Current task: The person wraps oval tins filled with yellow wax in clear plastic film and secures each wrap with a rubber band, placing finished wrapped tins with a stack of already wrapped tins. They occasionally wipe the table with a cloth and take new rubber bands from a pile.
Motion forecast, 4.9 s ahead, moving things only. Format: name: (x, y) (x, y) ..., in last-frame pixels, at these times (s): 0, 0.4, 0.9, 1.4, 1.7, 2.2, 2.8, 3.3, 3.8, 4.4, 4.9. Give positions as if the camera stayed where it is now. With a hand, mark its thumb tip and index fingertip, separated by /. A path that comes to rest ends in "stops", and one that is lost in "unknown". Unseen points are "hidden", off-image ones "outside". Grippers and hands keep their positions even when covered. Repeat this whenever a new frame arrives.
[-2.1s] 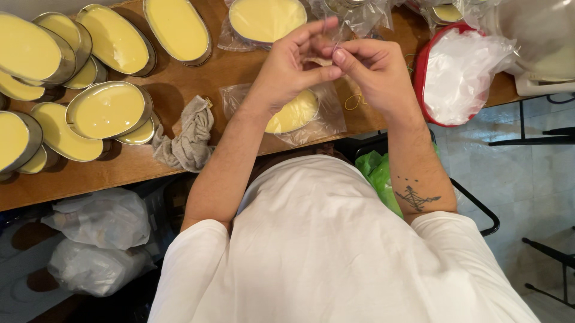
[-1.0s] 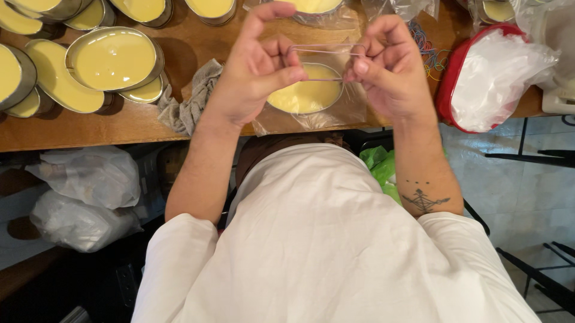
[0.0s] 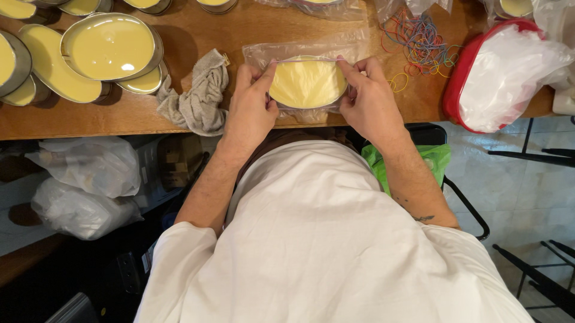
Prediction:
oval tin of yellow wax: (306, 83) (306, 83) (306, 83) (303, 83) (303, 84) (343, 74) (328, 7) outside outside outside outside
clear plastic film: (306, 79) (307, 81) (306, 84) (300, 84) (300, 84) (338, 74) (324, 8) outside outside outside outside
crumpled gray cloth: (198, 96) (198, 96) (198, 96) (204, 88) (204, 88) (190, 94) (190, 94) (192, 79) (232, 65) (168, 85) (167, 85)
oval tin of yellow wax: (215, 2) (215, 2) (215, 2) (215, 2) (215, 2) (215, 2) (215, 2) (215, 2) (215, 2) (215, 2) outside
left hand: (270, 103)/(275, 62) (266, 100)/(274, 63) (272, 105)/(278, 66) (221, 109)/(213, 81) (229, 105)/(221, 77) (308, 29)/outside (262, 14)/outside (235, 98)/(214, 64) (264, 97)/(268, 77) (192, 105)/(188, 90) (187, 107)/(182, 91)
right hand: (349, 99)/(337, 60) (348, 95)/(336, 62) (345, 95)/(336, 61) (299, 117)/(287, 49) (305, 110)/(291, 55) (332, 108)/(337, 42) (316, 51)/outside outside outside outside outside

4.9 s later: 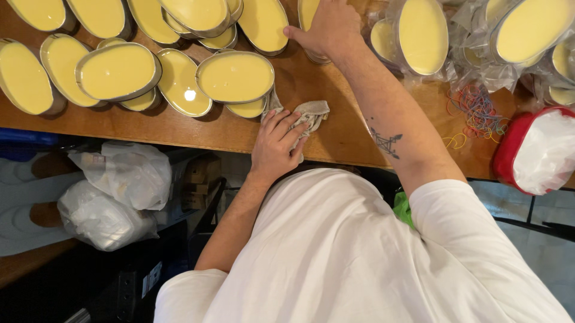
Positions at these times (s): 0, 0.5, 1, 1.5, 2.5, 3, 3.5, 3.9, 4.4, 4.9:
crumpled gray cloth: (298, 118) (297, 119) (306, 118) (317, 105) (326, 108) stops
oval tin of yellow wax: (316, 22) (319, 24) (344, 53) (383, 120) (404, 132) stops
clear plastic film: hidden hidden hidden hidden hidden (571, 151) (559, 158) (571, 154) (553, 152) (551, 147)
left hand: (303, 138)/(306, 124) (302, 138)/(305, 124) (307, 137)/(310, 123) (324, 122)/(326, 107) (437, 171)/(457, 111) (548, 182)/outside (536, 148)/(559, 125) (557, 159)/(559, 135) (544, 145)/(547, 133) (540, 143)/(542, 131)
right hand: (288, 33)/(333, 6) (302, 41)/(327, 4) (331, 84)/(351, 30) (382, 143)/(387, 93) (546, 148)/(572, 144) (555, 150)/(572, 151) (552, 150)/(556, 148) outside (554, 151)/(569, 143) (570, 149)/outside

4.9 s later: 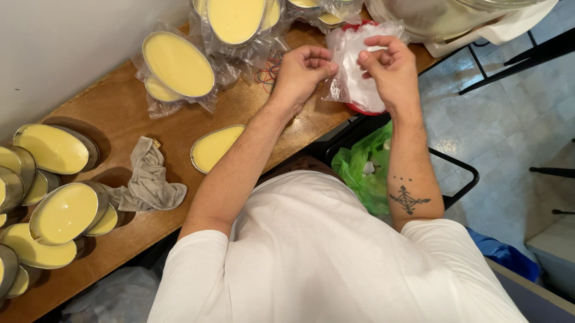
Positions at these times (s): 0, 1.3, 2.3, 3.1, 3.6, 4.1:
clear plastic film: (349, 65) (331, 66) (37, 157) (21, 248) (125, 139) (235, 75)
orange rubber band: hidden hidden hidden hidden (272, 60) (305, 110)
left hand: (336, 69)/(332, 56) (315, 58)/(316, 58) outside outside (227, 145)/(184, 120) (286, 105)/(275, 101)
right hand: (360, 57)/(364, 46) (348, 73)/(340, 52) (318, 86)/(314, 80) (270, 91)/(270, 90) (278, 52)/(278, 58) (383, 96)/(360, 92)

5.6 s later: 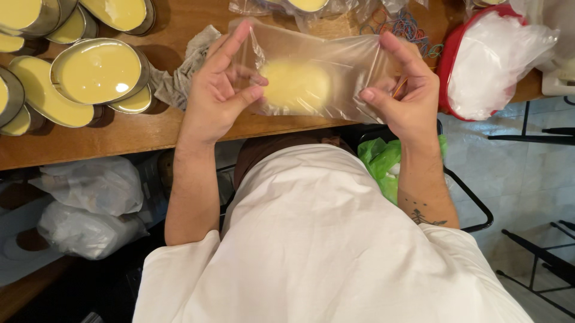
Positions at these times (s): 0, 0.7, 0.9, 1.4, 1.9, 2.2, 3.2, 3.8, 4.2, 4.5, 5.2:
oval tin of yellow wax: (294, 85) (294, 85) (294, 85) (294, 85) (294, 85) (294, 85) (294, 85) (294, 85) (294, 85) (294, 85) (276, 64)
clear plastic film: (310, 74) (289, 83) (285, 80) (290, 83) (285, 83) (285, 83) (291, 83) (291, 84) (291, 84) (287, 83) (269, 65)
orange rubber band: (396, 87) hidden hidden hidden (362, 102) (314, 105) (291, 60) hidden hidden hidden hidden
left hand: (262, 95)/(244, 32) (239, 101)/(228, 42) (227, 93)/(211, 43) (239, 89)/(233, 50) (286, 105)/(279, 50) (293, 126)/(296, 81) (257, 103)/(263, 60) (255, 108)/(255, 61) (244, 102)/(240, 76) (232, 107)/(227, 82) (207, 88)/(197, 61)
right hand: (368, 92)/(384, 44) (342, 103)/(359, 48) (378, 74)/(396, 41) (348, 79)/(368, 42) (390, 85)/(348, 69) (343, 116)/(328, 100) (330, 105)/(322, 64) (336, 94)/(332, 61) (336, 106)/(342, 97) (325, 114)/(333, 88) (283, 99)/(260, 34)

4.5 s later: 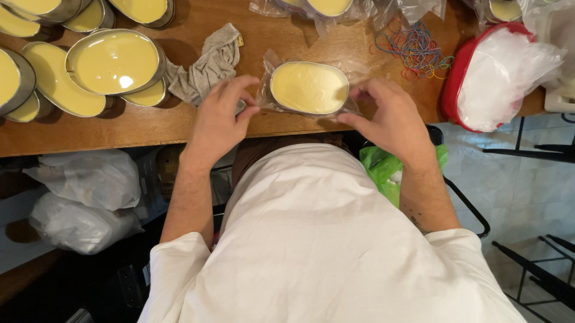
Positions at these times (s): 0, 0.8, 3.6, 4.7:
crumpled gray cloth: (205, 68) (203, 69) (225, 83) (225, 83)
oval tin of yellow wax: (309, 87) (299, 67) hidden outside
clear plastic film: (307, 87) (292, 69) hidden outside
oval tin of yellow wax: (31, 4) (31, 4) (179, 30) (347, 91)
left hand: (251, 107)/(250, 82) (226, 87)/(219, 60) (210, 34)/outside (333, 118)/(381, 86)
right hand: (342, 120)/(352, 94) (303, 102)/(286, 38) (385, 97)/(395, 71) (509, 74)/(519, 72)

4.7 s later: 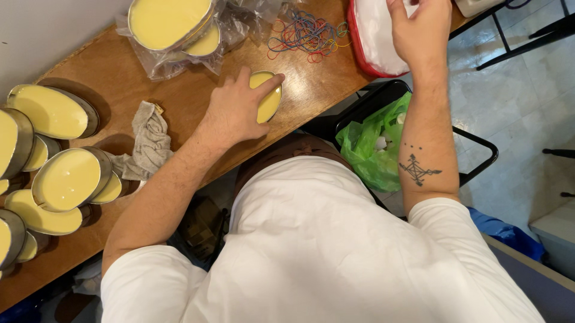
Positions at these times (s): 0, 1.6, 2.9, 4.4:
oval tin of yellow wax: (253, 99) (241, 102) stops
clear plastic film: hidden (243, 80) (237, 100) (237, 100)
left hand: (262, 127)/(282, 78) (209, 123)/(152, 77) (232, 130)/(189, 96) (261, 63)/(241, 19)
right hand: (392, 3)/outside (309, 63)/(306, 22) outside outside

